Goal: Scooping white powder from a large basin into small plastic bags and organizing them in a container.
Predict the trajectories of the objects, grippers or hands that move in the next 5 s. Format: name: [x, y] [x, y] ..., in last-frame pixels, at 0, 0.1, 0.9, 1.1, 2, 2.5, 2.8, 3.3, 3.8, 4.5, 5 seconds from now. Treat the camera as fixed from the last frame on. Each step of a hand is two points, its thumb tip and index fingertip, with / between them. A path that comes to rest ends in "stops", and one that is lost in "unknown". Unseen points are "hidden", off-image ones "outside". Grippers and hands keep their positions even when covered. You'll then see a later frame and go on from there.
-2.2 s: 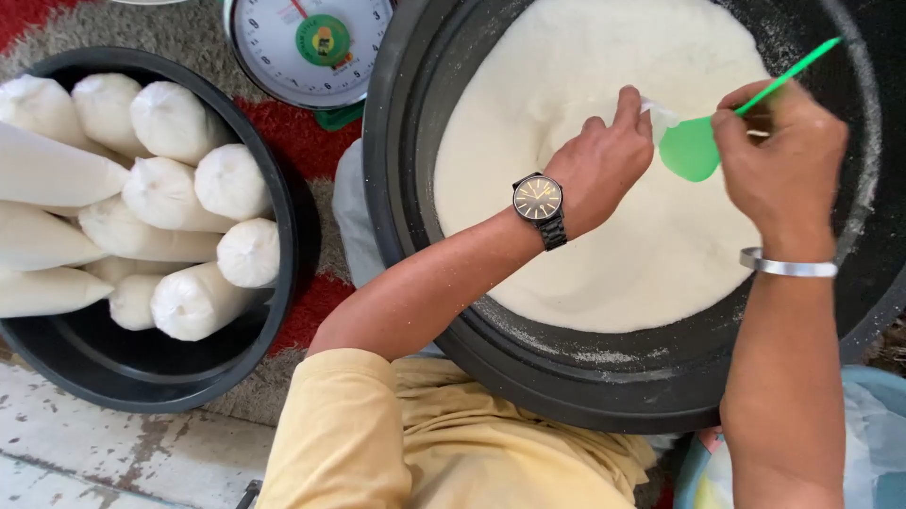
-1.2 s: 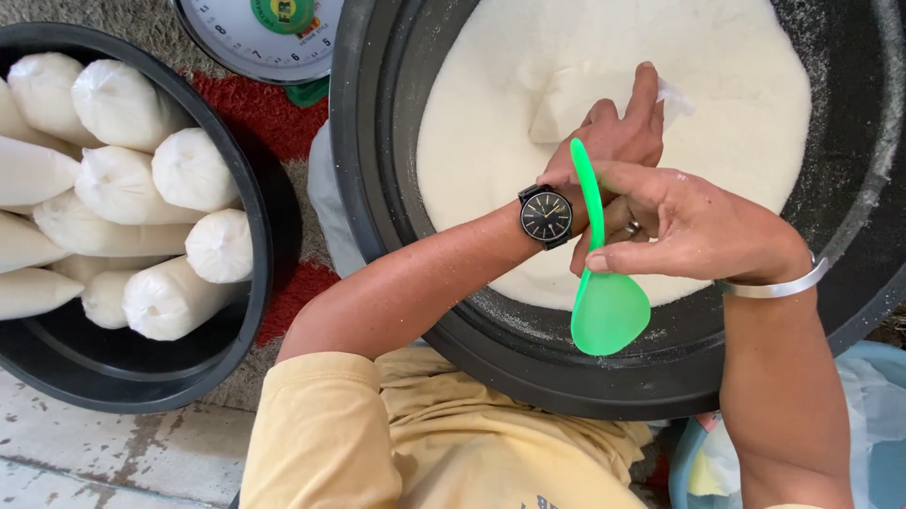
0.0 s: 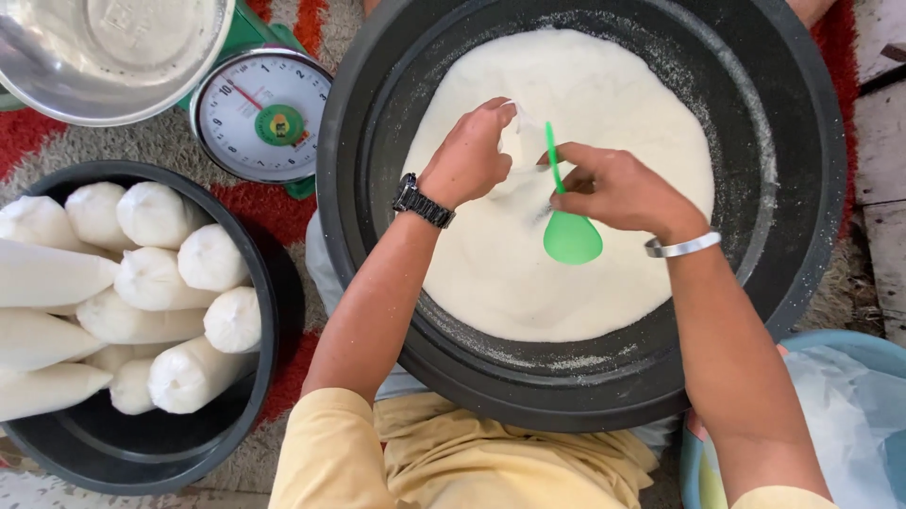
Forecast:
green plastic scoop: [569, 222] [575, 212] [577, 152] [516, 198] [561, 158] [562, 114] [554, 114] stops
small clear plastic bag: [521, 153] [522, 151] [512, 138] [509, 141] [512, 129] [502, 154] stops
left hand: [500, 161]/[512, 103] [501, 161]/[508, 99] [471, 139]/[502, 88] [471, 137]/[496, 97] [484, 148]/[500, 99] stops
right hand: [559, 206]/[547, 173] [570, 192]/[558, 153] [593, 137]/[598, 130] [526, 185]/[529, 179] [594, 131]/[592, 121] [602, 95]/[602, 83] [588, 97]/[591, 87] [588, 97]/[590, 89] [581, 101]/[589, 89] stops

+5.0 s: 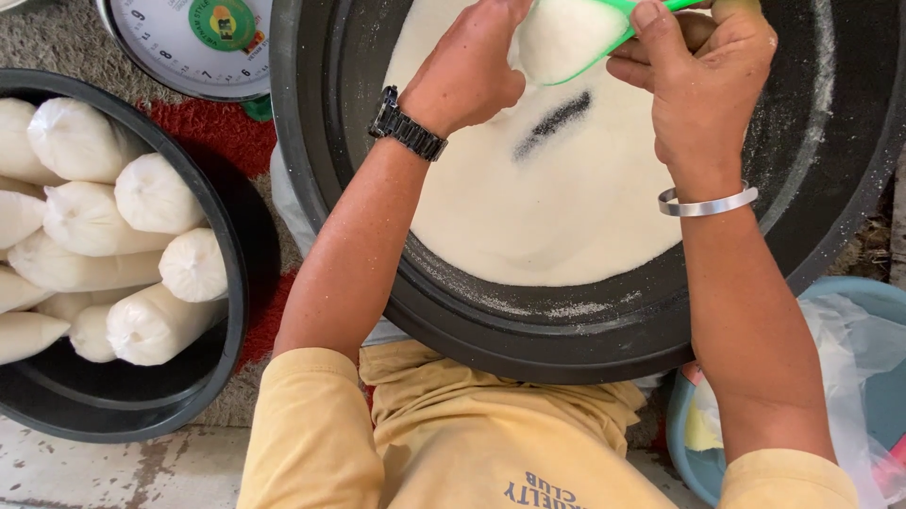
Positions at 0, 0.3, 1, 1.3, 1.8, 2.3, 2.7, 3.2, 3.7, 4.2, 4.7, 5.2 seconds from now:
left hand: [500, 78]/[531, 7] [499, 79]/outside [502, 80]/outside [503, 81]/outside [505, 78]/outside [508, 79]/outside [504, 75]/outside [504, 78]/outside [506, 81]/outside [505, 81]/outside [504, 85]/outside [506, 85]/outside
right hand: [644, 8]/outside [640, 9]/outside [637, 11]/[648, 3] [639, 8]/outside [635, 9]/[653, 3] [634, 11]/[650, 4] [632, 14]/[650, 5] [627, 17]/[652, 5] [623, 18]/[651, 5] [615, 21]/[645, 9] [614, 23]/[643, 12] [602, 28]/[632, 18]

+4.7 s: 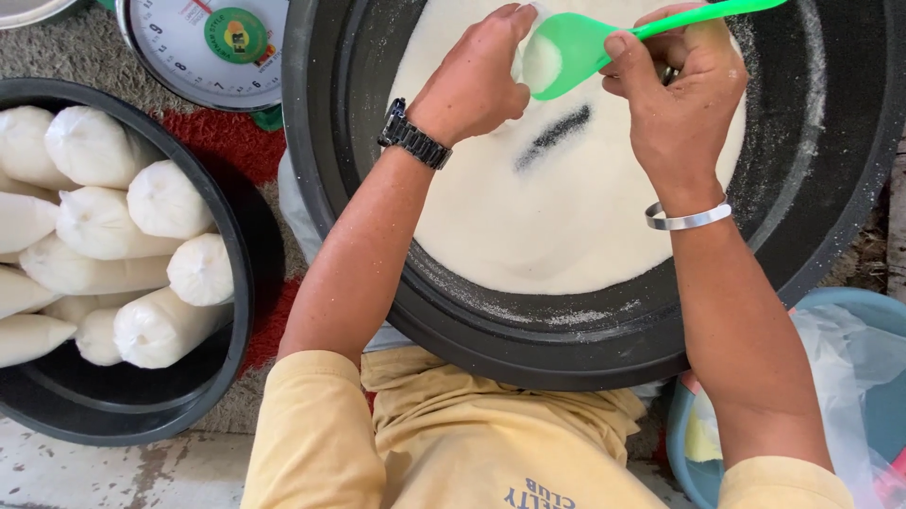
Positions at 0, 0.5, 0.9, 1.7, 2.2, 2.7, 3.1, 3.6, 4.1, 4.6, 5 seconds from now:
green plastic scoop: [589, 44] [587, 36] [625, 57] [626, 104] [694, 56] [634, 96] [537, 153] [529, 165] [549, 155] [619, 53] [598, 45]
small clear plastic bag: [528, 103] [526, 93] [534, 71] [542, 67] [541, 69] [539, 69] [541, 69] [541, 69] [536, 68] [529, 83] [525, 93]
left hand: [506, 96]/[528, 10] [508, 96]/[521, 6] [503, 93]/[522, 9] [503, 90]/[520, 47] [498, 86]/[527, 32] [499, 85]/[510, 53] [501, 86]/[502, 68] [503, 85]/[502, 69] [496, 86]/[502, 61] [500, 89]/[523, 34] [498, 89]/[526, 29]
right hand: [610, 39]/[638, 29] [599, 43]/[627, 34] [646, 53]/[666, 9] [642, 90]/[648, 70] [699, 61]/[708, 53] [652, 74]/[657, 70] [526, 168]/[529, 167] [521, 176]/[521, 176] [564, 136]/[560, 130] [679, 26]/[680, 10] [650, 20]/[645, 10]

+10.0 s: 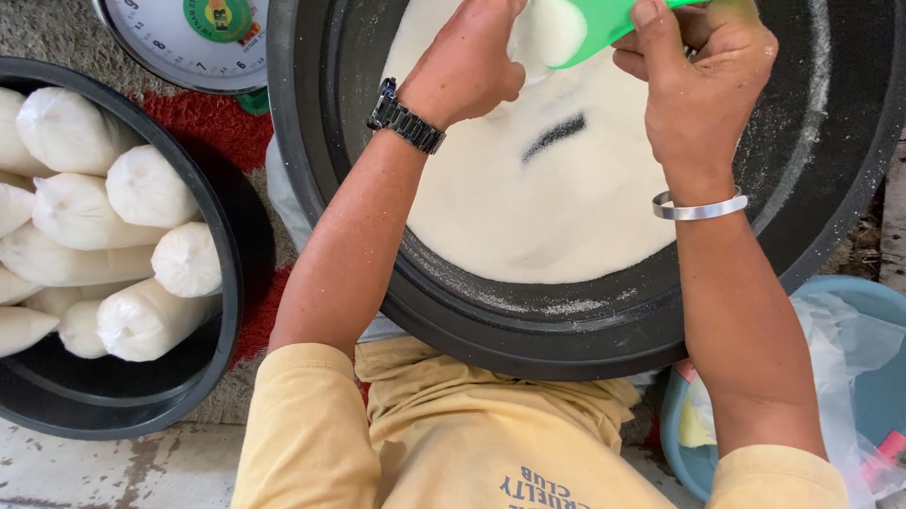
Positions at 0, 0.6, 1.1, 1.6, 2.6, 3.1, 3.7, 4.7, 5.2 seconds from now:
green plastic scoop: [595, 17] [591, 17] [594, 16] [591, 18] outside [698, 40] [570, 151] [534, 160] [611, 84]
small clear plastic bag: [534, 75] [534, 74] [535, 74] [535, 72] [536, 48] [541, 44] stops
left hand: [508, 82]/[527, 11] [506, 82]/[530, 10] [506, 81]/[531, 8] [513, 83]/[529, 13] [502, 78]/outside [499, 74]/outside [500, 78]/[519, 23] [503, 75]/[524, 13] [508, 79]/outside
right hand: [640, 6]/outside [627, 11]/[641, 2] [640, 6]/outside [617, 18]/outside outside [730, 19]/[733, 14] [578, 150]/[568, 140] [534, 151]/[533, 154] [653, 52]/[646, 42]

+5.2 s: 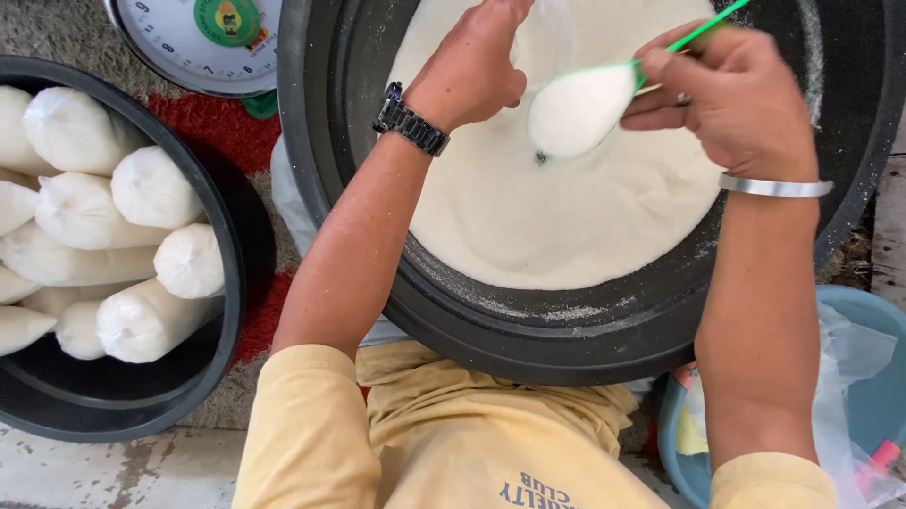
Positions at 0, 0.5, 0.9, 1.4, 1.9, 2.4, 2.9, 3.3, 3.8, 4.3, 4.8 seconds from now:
green plastic scoop: [609, 91] [620, 25] [606, 28] stops
small clear plastic bag: [542, 49] [529, 77] stops
left hand: [508, 84]/[534, 1] [507, 86]/[526, 21] [507, 88]/[524, 21] [507, 85]/[522, 20] [505, 89]/[526, 19] [506, 89]/[526, 17] [510, 90]/[530, 14] [507, 90]/[529, 14] [509, 91]/[532, 8] [508, 89]/[528, 14] [505, 90]/[533, 2]
right hand: [649, 60]/[643, 51] [677, 10]/[669, 4] [652, 16]/[653, 16] [670, 11]/[663, 14] [644, 16]/[647, 18] [668, 10]/[664, 12] [647, 16]/[652, 16] [653, 17]/[658, 15] stops

